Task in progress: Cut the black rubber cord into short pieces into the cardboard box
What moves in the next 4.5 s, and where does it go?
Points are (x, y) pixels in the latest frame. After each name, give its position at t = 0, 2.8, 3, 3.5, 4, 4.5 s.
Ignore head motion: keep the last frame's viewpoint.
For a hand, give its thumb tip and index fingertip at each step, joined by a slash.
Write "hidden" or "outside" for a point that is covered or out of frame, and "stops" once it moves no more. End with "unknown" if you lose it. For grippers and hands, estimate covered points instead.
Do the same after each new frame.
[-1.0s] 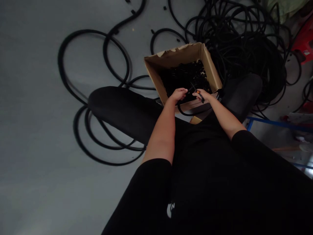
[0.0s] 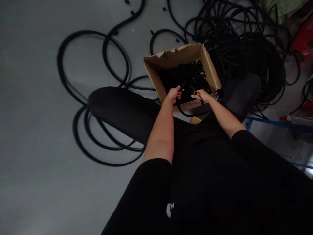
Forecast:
left hand: (183, 84)/(183, 90) (185, 89)/(181, 92) (183, 86)/(182, 89) (189, 88)/(184, 90) (186, 88)/(185, 90) (189, 90)/(186, 92)

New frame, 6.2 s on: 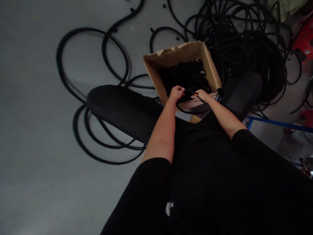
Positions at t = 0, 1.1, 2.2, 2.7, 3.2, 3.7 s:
right hand: (193, 97)/(196, 99) (194, 97)/(196, 98) (189, 95)/(190, 95) (191, 96)/(193, 96) (192, 93)/(194, 93) (192, 96)/(196, 94)

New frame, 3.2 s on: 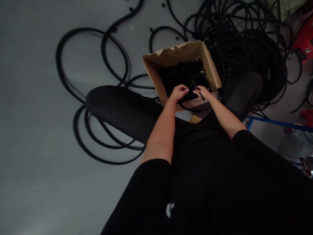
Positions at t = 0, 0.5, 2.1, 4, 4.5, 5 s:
long black rubber cord: (180, 97) (178, 95) (181, 95) (188, 97) (182, 93) (183, 95)
left hand: (193, 90)/(187, 89) (185, 89)/(185, 87) (187, 90)/(189, 88) (195, 89)/(191, 91) (187, 84)/(184, 86) (189, 87)/(187, 88)

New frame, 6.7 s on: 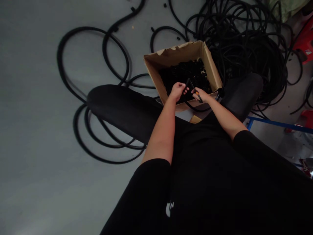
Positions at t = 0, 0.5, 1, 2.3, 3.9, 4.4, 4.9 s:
long black rubber cord: (184, 93) (184, 96) (184, 96) (183, 99) (177, 87) (175, 97) (173, 92)
left hand: (186, 84)/(184, 85) (191, 88)/(188, 89) (191, 88)/(188, 90) (189, 95)/(187, 92) (182, 76)/(183, 81) (187, 91)/(184, 91) (183, 88)/(179, 86)

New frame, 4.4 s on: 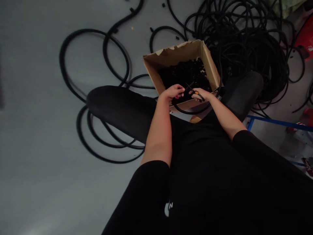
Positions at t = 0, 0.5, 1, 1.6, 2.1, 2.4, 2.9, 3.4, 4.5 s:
left hand: (188, 91)/(184, 91) (183, 88)/(179, 86) (187, 92)/(184, 90) (187, 93)/(186, 92) (187, 94)/(186, 94) (185, 92)/(188, 92) (185, 90)/(187, 89) (189, 93)/(189, 92) (189, 91)/(188, 89)
right hand: (189, 98)/(190, 95) (191, 95)/(192, 96) (188, 97)/(192, 96) (192, 97)/(194, 96) (191, 99)/(194, 98) (192, 97)/(195, 95) (194, 95)/(196, 95) (194, 98)/(197, 97) (189, 95)/(193, 95)

